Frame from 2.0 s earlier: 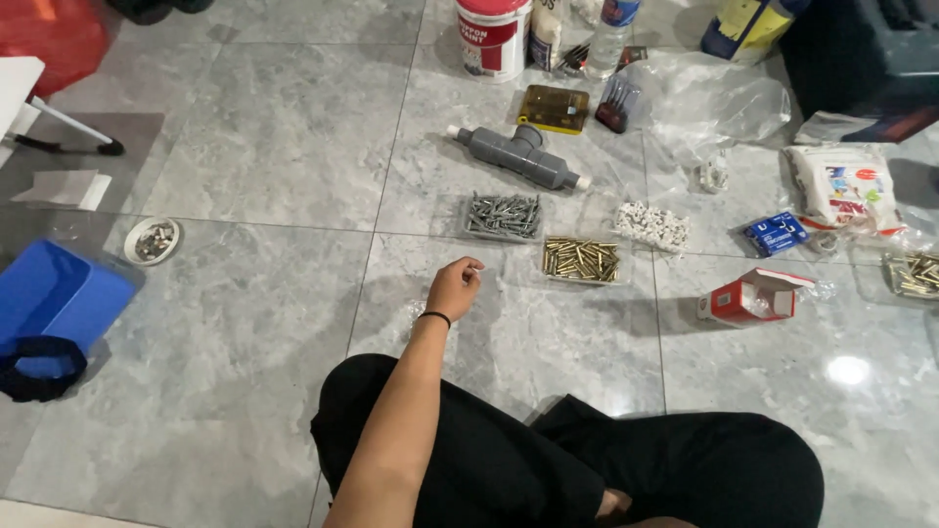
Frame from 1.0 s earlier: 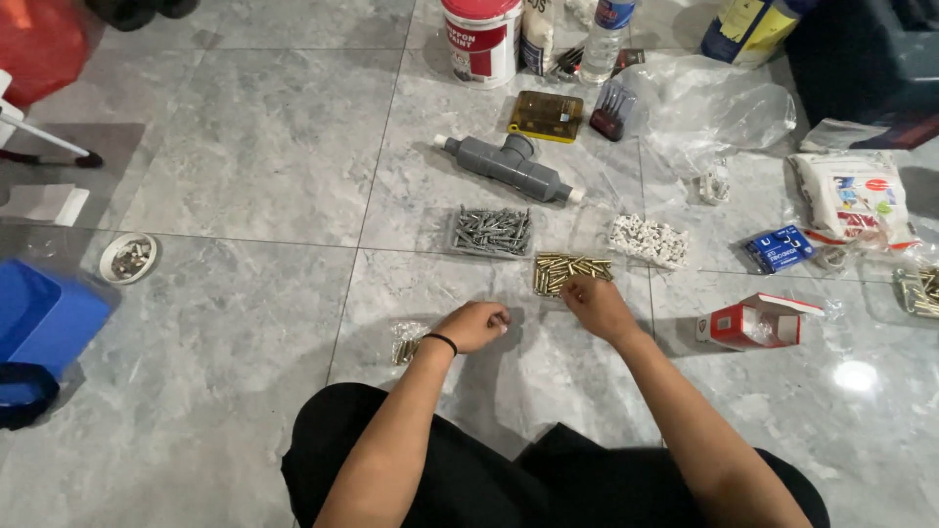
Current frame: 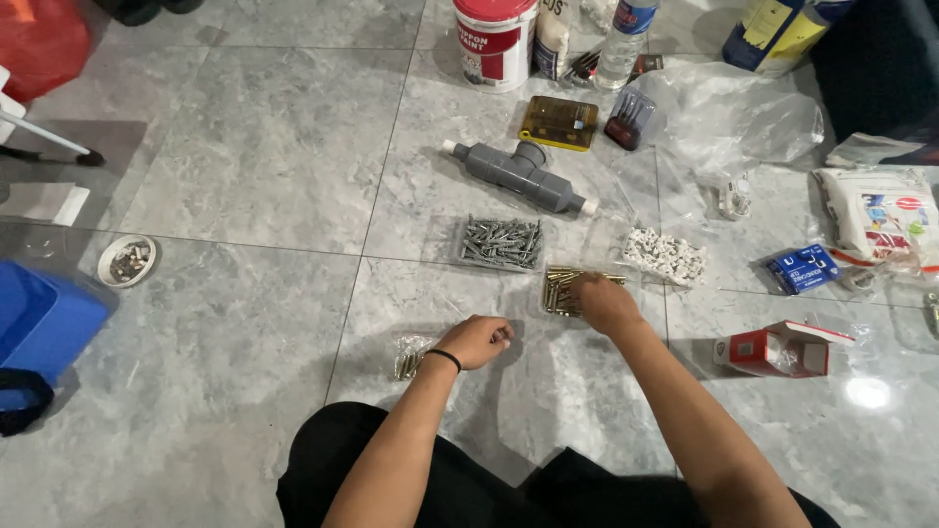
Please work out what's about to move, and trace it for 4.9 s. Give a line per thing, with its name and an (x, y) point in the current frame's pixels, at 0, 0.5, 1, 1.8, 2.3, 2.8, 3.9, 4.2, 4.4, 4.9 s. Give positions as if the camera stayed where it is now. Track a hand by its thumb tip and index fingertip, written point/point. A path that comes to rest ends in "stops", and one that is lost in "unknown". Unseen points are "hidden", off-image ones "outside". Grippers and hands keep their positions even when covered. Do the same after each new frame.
first bunch of brass screws: hidden hidden hidden hidden (607, 271) hidden (596, 276) (588, 289) (589, 286) (591, 279)
right hand: (587, 299)/(577, 298) (595, 279)/(587, 267) (606, 272)/(597, 267) (567, 286)/(567, 279) (616, 255)/(604, 258) (580, 267)/(578, 270) (607, 258)/(583, 265) (587, 269)/(575, 255) (573, 269)/(568, 273) (584, 266)/(586, 263)

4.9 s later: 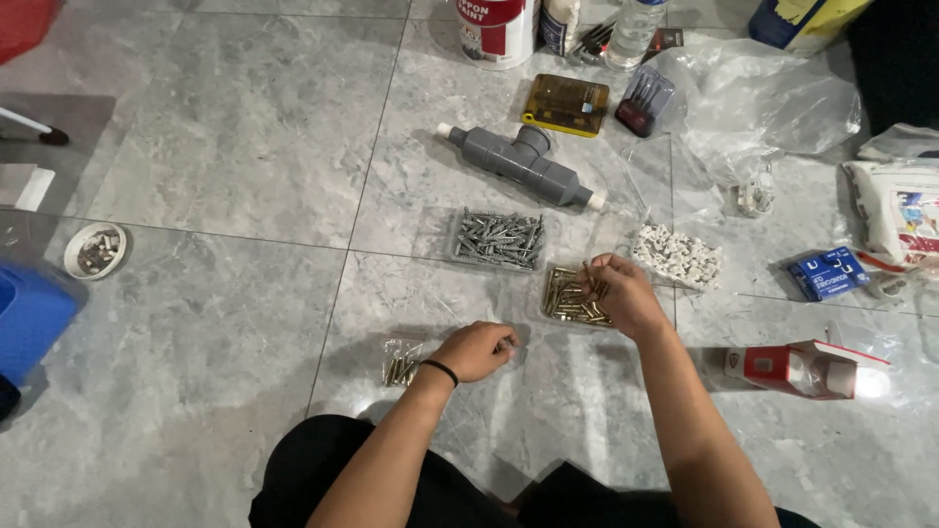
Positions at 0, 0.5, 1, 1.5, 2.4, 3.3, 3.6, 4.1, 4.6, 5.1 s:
first bunch of brass screws: (596, 285) (607, 280) (599, 288) (610, 288) hidden (573, 374) (577, 359) (568, 346) (556, 371) (549, 372)
left hand: (510, 351)/(513, 346) (507, 350)/(512, 348) (509, 351)/(512, 348) (507, 351)/(512, 349) (511, 353)/(511, 350) (540, 353)/(552, 344) (535, 330)/(536, 324) (555, 362)/(553, 345) (554, 359)/(552, 354) (562, 359)/(556, 347)
right hand: (588, 270)/(591, 267) (626, 255)/(599, 256) (613, 260)/(579, 258) (613, 265)/(591, 265) (574, 290)/(568, 286) (558, 350)/(551, 357) (582, 334)/(544, 338) (581, 323)/(552, 318) (579, 313)/(533, 342) (578, 313)/(532, 338)

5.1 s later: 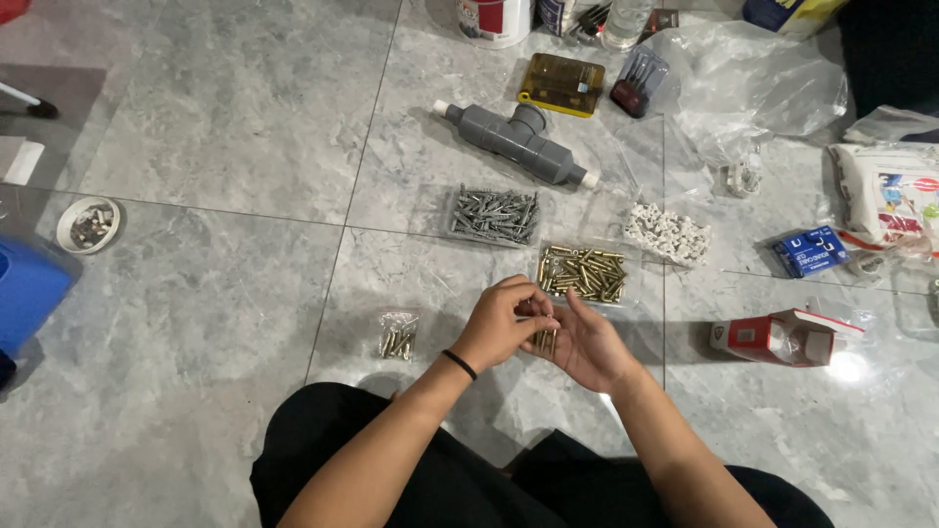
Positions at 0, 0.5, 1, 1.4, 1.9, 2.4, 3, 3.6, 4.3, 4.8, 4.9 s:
first bunch of brass screws: (544, 339) (563, 327) (505, 354) (499, 355) (492, 355) (500, 362) (499, 363) (501, 355) (504, 352) stops
left hand: (557, 326)/(551, 315) (552, 328)/(550, 322) (500, 294)/(493, 289) (501, 292)/(492, 293) (504, 294)/(494, 297) (504, 290)/(494, 297) (503, 285)/(494, 298) stops
right hand: (573, 282)/(528, 307) (564, 306)/(539, 301) (510, 360)/(505, 352) (508, 364)/(505, 366) (505, 363)/(501, 357) (508, 356)/(510, 349) (507, 360)/(510, 352) (505, 352)/(505, 341) (510, 345)/(515, 343) (506, 404)/(511, 402) (510, 384)/(515, 382)

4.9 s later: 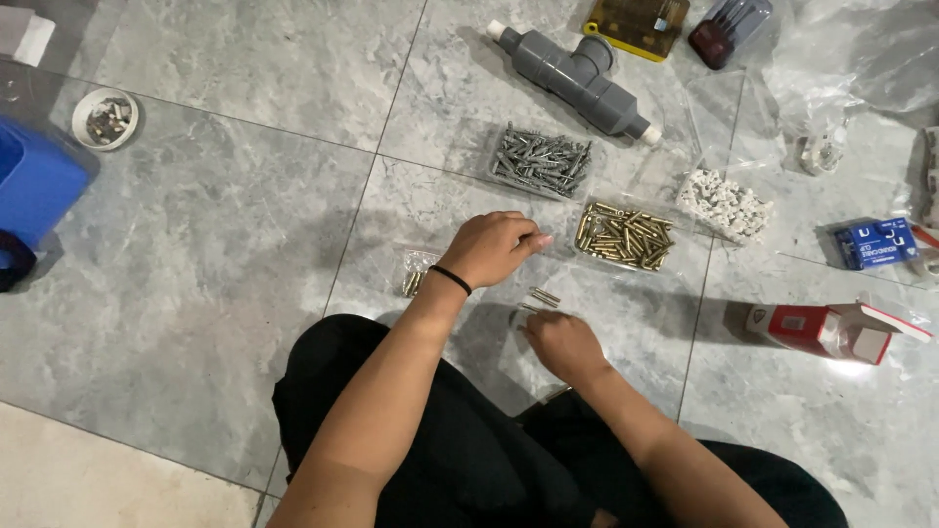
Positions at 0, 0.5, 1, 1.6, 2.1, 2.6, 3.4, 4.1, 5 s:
left hand: (545, 235)/(537, 247) (545, 237)/(535, 250) (544, 239)/(534, 253) (544, 236)/(534, 247) (545, 236)/(535, 251) (546, 238)/(534, 252) (543, 247)/(537, 253) (554, 261)/(547, 267) (559, 275)/(550, 280)
right hand: (529, 338)/(535, 337) (558, 375)/(556, 374) (553, 350)/(562, 356) (563, 287)/(559, 282) (534, 321)/(537, 303) (542, 310)/(545, 297) (612, 238)/(610, 230) (609, 247)/(602, 238) (679, 224)/(668, 233)

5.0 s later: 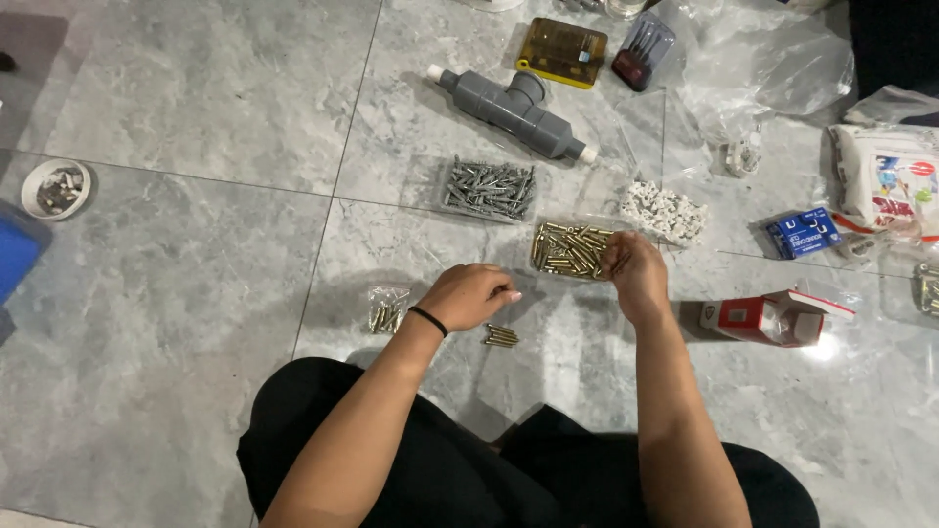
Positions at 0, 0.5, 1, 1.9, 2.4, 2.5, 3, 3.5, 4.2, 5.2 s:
second bunch of brass screws: (609, 260) (584, 247) (606, 240) (602, 245) (600, 247) (606, 247) hidden hidden (584, 238) (587, 239)
right hand: (622, 236)/(613, 246) (579, 253)/(584, 244) (639, 226)/(604, 216) (584, 246)/(581, 246) (609, 220)/(588, 231) (615, 215)/(600, 234) (560, 259)/(559, 257) (567, 264)/(566, 264) (599, 218)/(590, 239) (557, 270)/(562, 263)

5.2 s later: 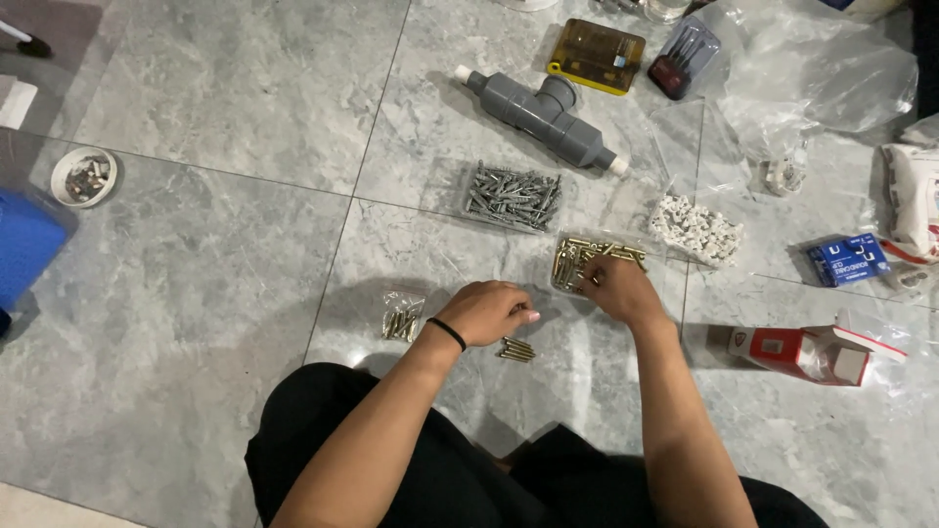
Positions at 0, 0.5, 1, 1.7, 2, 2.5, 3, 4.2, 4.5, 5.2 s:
second bunch of brass screws: (613, 257) (615, 258) (565, 304) (573, 378) (572, 376) (578, 370) (570, 382) (580, 373) (583, 374) (588, 372)
right hand: (579, 286)/(584, 278) (632, 253)/(604, 234) (548, 312)/(547, 314) (571, 386)/(582, 379) (570, 388)/(583, 379) (588, 359)/(591, 370) (588, 380)/(572, 364) (578, 387)/(584, 375) (578, 385)/(589, 371) (593, 380)/(597, 368)

